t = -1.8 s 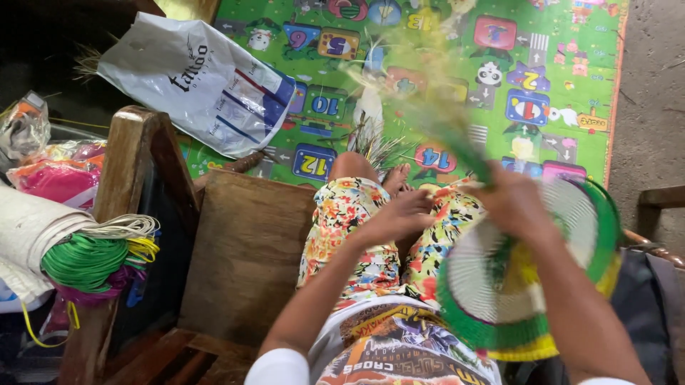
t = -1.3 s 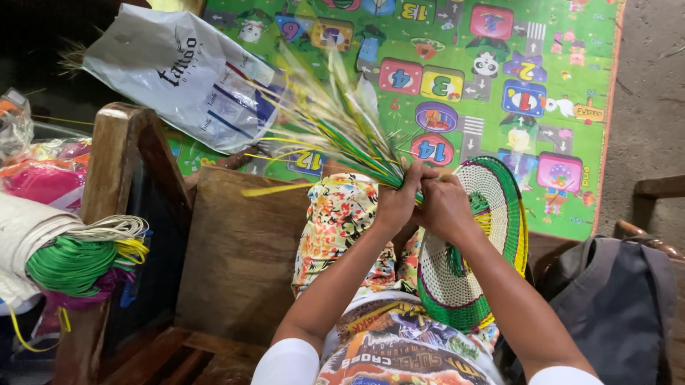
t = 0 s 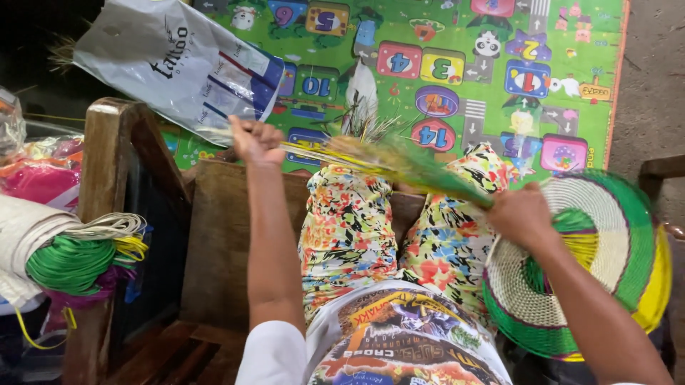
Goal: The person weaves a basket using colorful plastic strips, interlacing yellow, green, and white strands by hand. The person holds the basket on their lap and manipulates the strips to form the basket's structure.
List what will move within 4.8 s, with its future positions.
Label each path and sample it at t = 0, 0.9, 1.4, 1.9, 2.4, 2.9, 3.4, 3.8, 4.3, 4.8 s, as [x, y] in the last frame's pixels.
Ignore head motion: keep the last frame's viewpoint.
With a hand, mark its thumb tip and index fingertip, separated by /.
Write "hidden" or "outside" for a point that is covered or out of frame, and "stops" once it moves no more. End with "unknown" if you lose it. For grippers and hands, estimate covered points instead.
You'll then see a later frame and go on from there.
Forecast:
round green, yellow and white woven piece with loose strips: [565, 257] [425, 196] [430, 198] [430, 201] [429, 202] [426, 202] [417, 203] [420, 200] stops
left hand: [227, 117]/[246, 129] [431, 123]/[435, 123] [438, 127]/[436, 132] [431, 133]/[433, 135] [429, 130]/[432, 137] [424, 133]/[431, 133] [406, 139]/[418, 132] [407, 137]/[415, 131] [423, 147]/[419, 138] [429, 151]/[426, 141]
right hand: [497, 212]/[500, 224] [448, 92]/[462, 119] [448, 91]/[449, 128] [480, 106]/[475, 101] [430, 130]/[435, 126] [415, 139]/[420, 143] [414, 194]/[415, 196] [385, 259]/[381, 260] [438, 174]/[430, 176] [445, 136]/[437, 139]

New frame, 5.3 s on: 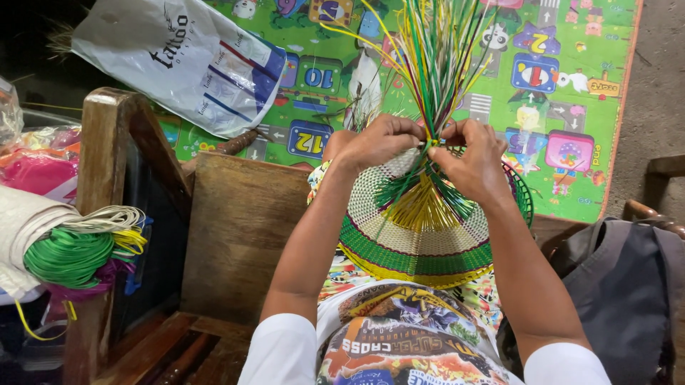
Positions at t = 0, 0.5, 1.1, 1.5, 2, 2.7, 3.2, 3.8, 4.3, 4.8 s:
round green, yellow and white woven piece with loose strips: [428, 201] [427, 202] [428, 203] [428, 203] [427, 201] [426, 201] [425, 200] [430, 195] [414, 231] [454, 209]
left hand: [420, 141]/[430, 137] [421, 128]/[427, 136] [429, 147]/[427, 140] [429, 149]/[426, 139] [427, 146]/[422, 145] [425, 150]/[420, 141] [424, 141]/[417, 142] [408, 103]/[410, 110] [432, 139]/[447, 134] [464, 133]/[474, 123]
right hand: [432, 150]/[446, 139] [442, 141]/[448, 137] [448, 140]/[444, 135] [452, 120]/[459, 122] [649, 114]/[635, 135] [442, 149]/[443, 131] [418, 200]/[405, 198] [469, 291]/[492, 283] [476, 149]/[465, 150] [482, 125]/[483, 128]

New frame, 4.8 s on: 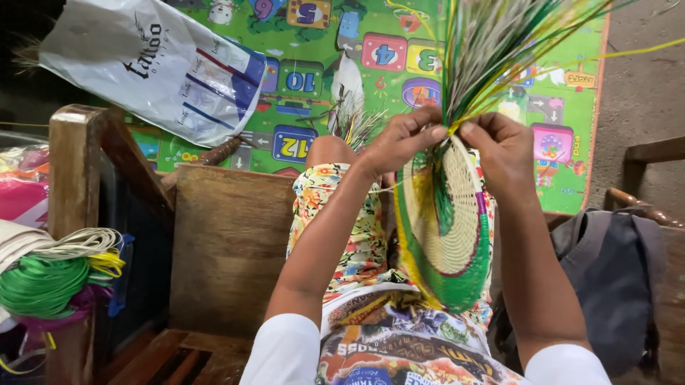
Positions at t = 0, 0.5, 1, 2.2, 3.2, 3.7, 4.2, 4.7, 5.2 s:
round green, yellow and white woven piece with loose strips: [441, 212] [436, 219] [434, 219] [429, 218] [426, 217] stops
left hand: [446, 137]/[456, 125] [433, 144]/[437, 140] [430, 133]/[428, 149] [414, 143]/[416, 151] [412, 132]/[407, 155] [423, 131]/[402, 157] [420, 124]/[402, 156] [418, 126]/[404, 157] [414, 126]/[390, 160]
right hand: [463, 127]/[465, 130] [451, 139]/[458, 133] [496, 71]/[508, 76] [431, 140]/[437, 135] [427, 139]/[431, 140] [426, 133]/[436, 135] [435, 124]/[435, 121] [427, 128]/[428, 127] [433, 128]/[435, 128]

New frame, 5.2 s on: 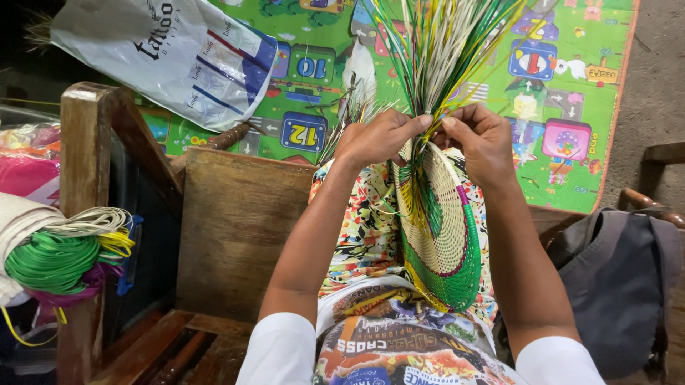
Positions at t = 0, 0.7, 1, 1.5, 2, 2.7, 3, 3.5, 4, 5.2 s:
round green, yellow and white woven piece with loose strips: [432, 210] [431, 215] [426, 210] [395, 197] [400, 218] [386, 206] [388, 206] [390, 205] [374, 203] [403, 206]
left hand: [428, 115]/[402, 150] [430, 132]/[415, 143] [427, 133]/[413, 142] [439, 104]/[415, 125] [455, 139]/[461, 142] [416, 126]/[417, 135] [407, 126]/[413, 134] [417, 133]/[423, 135] [399, 127]/[399, 125] [419, 152]/[420, 136]
right hand: [447, 119]/[449, 120] [471, 188]/[470, 189] [464, 254]/[463, 255] [471, 127]/[469, 123] [469, 56]/[483, 68] [435, 113]/[428, 114] [436, 121]/[433, 122] [428, 122]/[430, 119] [385, 234]/[392, 241] [436, 32]/[442, 48]

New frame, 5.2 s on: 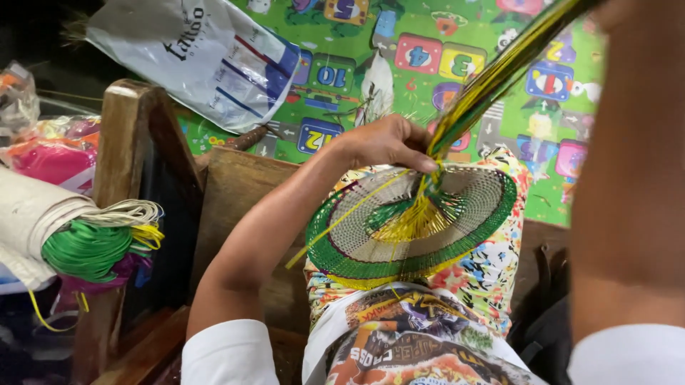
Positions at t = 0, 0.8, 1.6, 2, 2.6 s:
round green, yellow and white woven piece with loose strips: [415, 219] [399, 199] [404, 203] stops
left hand: [435, 168]/[436, 152] [398, 146]/[398, 136] [406, 127]/[398, 144] stops
right hand: [456, 52]/[461, 67] [407, 110]/[419, 122] [431, 117]/[429, 115] [415, 121]/[427, 125] [423, 125]/[424, 132]

